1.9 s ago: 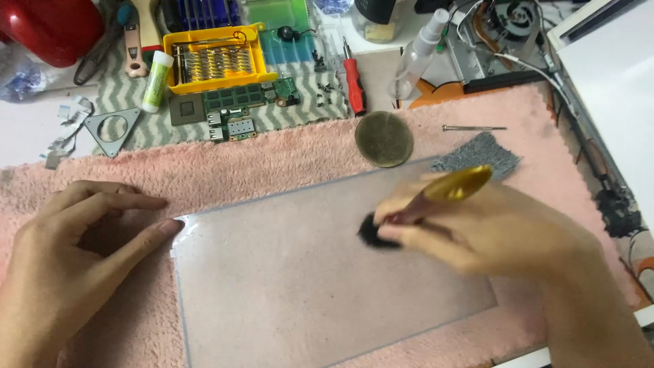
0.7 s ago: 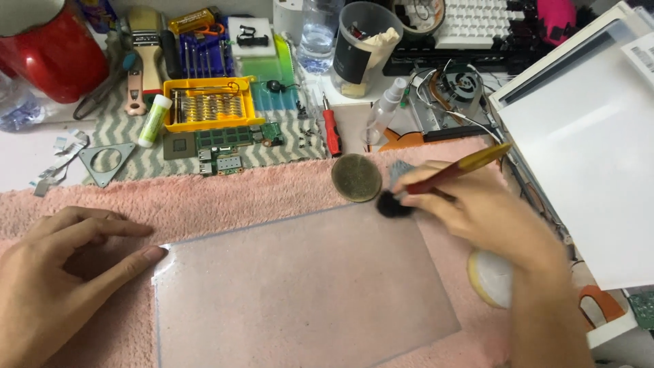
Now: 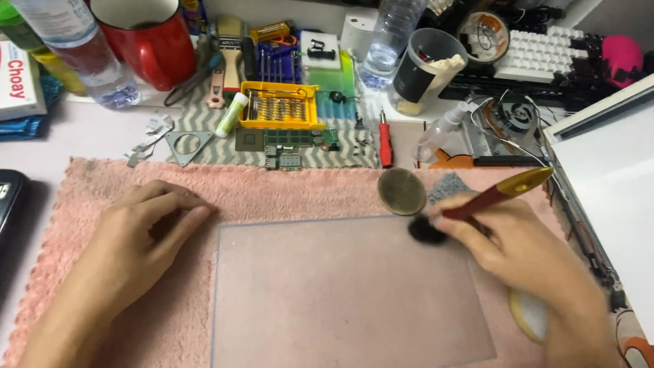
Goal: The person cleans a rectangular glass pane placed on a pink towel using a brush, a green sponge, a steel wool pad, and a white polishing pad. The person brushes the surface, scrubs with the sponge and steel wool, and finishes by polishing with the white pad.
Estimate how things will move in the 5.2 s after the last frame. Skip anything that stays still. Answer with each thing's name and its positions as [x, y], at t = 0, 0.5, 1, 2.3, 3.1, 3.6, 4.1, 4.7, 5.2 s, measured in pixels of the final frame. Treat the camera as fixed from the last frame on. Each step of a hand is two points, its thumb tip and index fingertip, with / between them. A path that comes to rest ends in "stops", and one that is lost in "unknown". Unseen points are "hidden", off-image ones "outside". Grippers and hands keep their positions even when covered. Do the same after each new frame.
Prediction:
paintbrush with red and gold handle: [474, 205] [432, 211] [410, 200] [331, 196] [274, 193] [262, 225] [283, 353] [284, 204] [309, 287]
right hand: [442, 228]/[428, 224] [404, 240]/[390, 235] [375, 230]/[365, 223] [301, 220]/[299, 221] [244, 221]/[247, 215] [232, 240]/[219, 223] outside [271, 226]/[257, 215] [290, 318]/[285, 314]

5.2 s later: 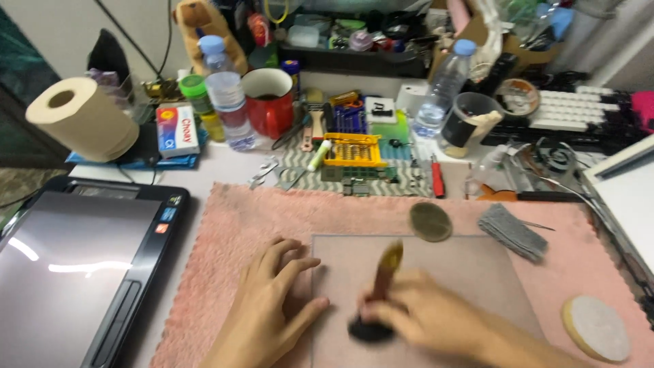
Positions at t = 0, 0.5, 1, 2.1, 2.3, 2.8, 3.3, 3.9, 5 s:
paintbrush with red and gold handle: [381, 286] [391, 235] [394, 269] [461, 344] [459, 312] [491, 365] [487, 287] [507, 224] [553, 238]
left hand: [327, 304]/[318, 267] [303, 302]/[308, 266] [302, 305]/[306, 266] [293, 314]/[298, 273] [290, 313]/[295, 273] [292, 315]/[296, 273] [293, 308]/[290, 267] [293, 304]/[292, 272] [305, 323]/[301, 286]
right hand: [367, 309]/[361, 309] [375, 246]/[365, 229] [375, 290]/[369, 295] [436, 342]/[425, 338] [450, 325]/[434, 320] [466, 360]/[461, 366] [470, 279]/[453, 267] [484, 230]/[477, 226] [514, 239]/[512, 241]

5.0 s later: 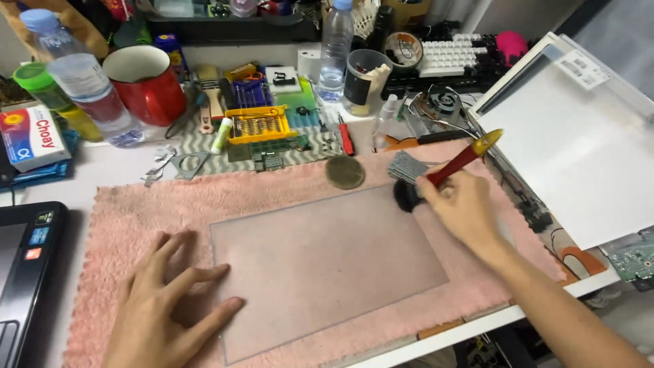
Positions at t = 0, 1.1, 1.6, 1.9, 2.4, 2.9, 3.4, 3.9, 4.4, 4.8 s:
paintbrush with red and gold handle: [446, 172] [434, 184] [251, 246] [429, 211] [269, 268] [485, 223] [271, 297] [537, 207] [481, 169] [467, 179]
rectangular glass pane: [325, 268] [325, 268] [325, 268] [325, 268] [325, 268] [325, 268] [325, 268] [325, 268] [325, 268] [332, 252]
left hand: [237, 310]/[226, 275] [236, 307]/[222, 254] [242, 322]/[225, 252] [244, 324]/[224, 257] [216, 276]/[224, 252] [228, 283]/[228, 261] [237, 292]/[226, 259] [226, 278]/[204, 234] [214, 237]/[194, 213] [224, 249]/[231, 222]
right hand: [416, 180]/[416, 182] [407, 199]/[408, 197] [237, 259]/[245, 266] [401, 228]/[402, 224] [234, 299]/[241, 288] [443, 238]/[451, 249] [247, 315]/[253, 310] [490, 220]/[484, 220] [471, 174]/[468, 169] [460, 182]/[458, 168]

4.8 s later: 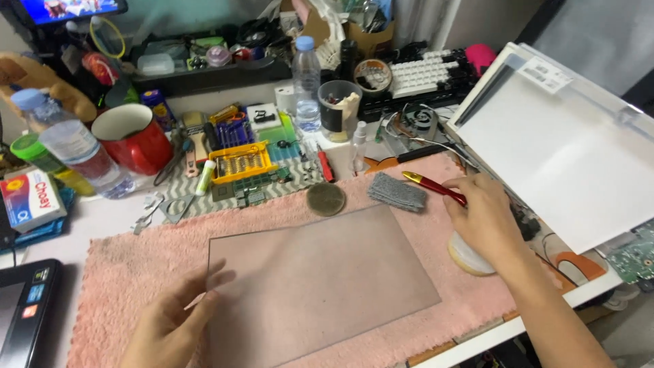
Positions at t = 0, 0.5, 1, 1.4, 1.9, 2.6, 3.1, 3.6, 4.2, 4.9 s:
paintbrush with red and gold handle: [453, 195] [426, 190] stops
rectangular glass pane: [319, 286] [326, 273] [323, 289] [313, 291] stops
round olive-green sponge: [326, 198] [326, 198] [326, 198] [326, 198] [327, 196] [222, 300] [213, 288] [207, 284] [208, 285] [213, 287]
left hand: [215, 292]/[222, 264] [189, 298]/[200, 266] [208, 308]/[196, 287] [211, 306]/[195, 291] [216, 309]/[208, 291] [224, 320]/[194, 288] [224, 319]/[194, 274] [225, 322]/[190, 264] [221, 322]/[202, 265] [195, 307]/[205, 266]
right hand: [447, 199]/[443, 185] [431, 225]/[414, 210] [419, 240]/[412, 227] [417, 215]/[413, 201] [320, 220]/[336, 192] [242, 314]/[225, 289] [222, 318]/[200, 281] [219, 303]/[192, 285] [219, 308]/[192, 288] [219, 316]/[196, 298]

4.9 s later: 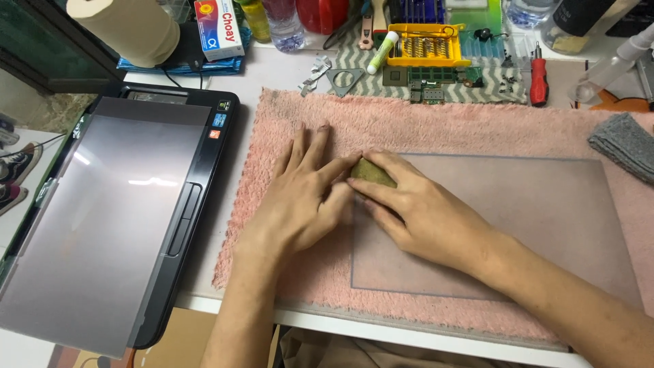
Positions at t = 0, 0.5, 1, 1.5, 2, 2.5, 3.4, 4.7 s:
rectangular glass pane: [488, 229] [488, 229] [482, 259] [478, 197] [468, 203] stops
round olive-green sponge: [372, 176] [375, 204] [375, 233] [372, 201] [372, 255] [407, 161] [370, 168] [418, 149]
left hand: [352, 188]/[359, 152] [360, 179]/[357, 159] [368, 184]/[367, 155] [358, 175]/[360, 145] [360, 174]/[358, 148] [352, 174]/[356, 151] [354, 176]/[351, 170] [380, 191]/[382, 158]
right hand: [368, 206]/[349, 180] [375, 234]/[346, 210] [377, 266]/[348, 243] [377, 230]/[348, 197] [368, 288]/[345, 256] [394, 187]/[376, 156] [368, 192]/[352, 169] [403, 170]/[393, 136]

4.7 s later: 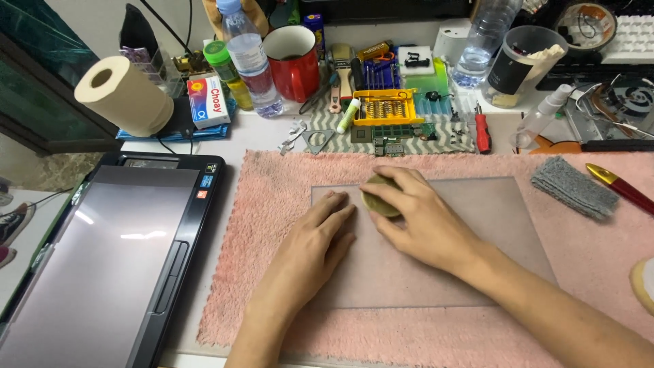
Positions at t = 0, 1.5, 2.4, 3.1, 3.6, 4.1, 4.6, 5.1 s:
round olive-green sponge: [382, 196] [418, 213] [416, 293] [441, 202] [459, 300] [475, 196] [499, 298] [504, 198]
left hand: [352, 236]/[353, 206] [358, 224]/[379, 195] [384, 220]/[383, 192] [422, 220]/[421, 192] [419, 220]/[417, 194] [443, 222]/[446, 199] [445, 225]/[446, 197] [448, 224]/[446, 195]
right hand: [371, 215]/[360, 186] [405, 230]/[394, 202] [410, 320]/[398, 289] [432, 217]/[422, 193] [448, 323]/[434, 292] [464, 212]/[456, 193] [485, 321]/[469, 290] [496, 213]/[485, 190]

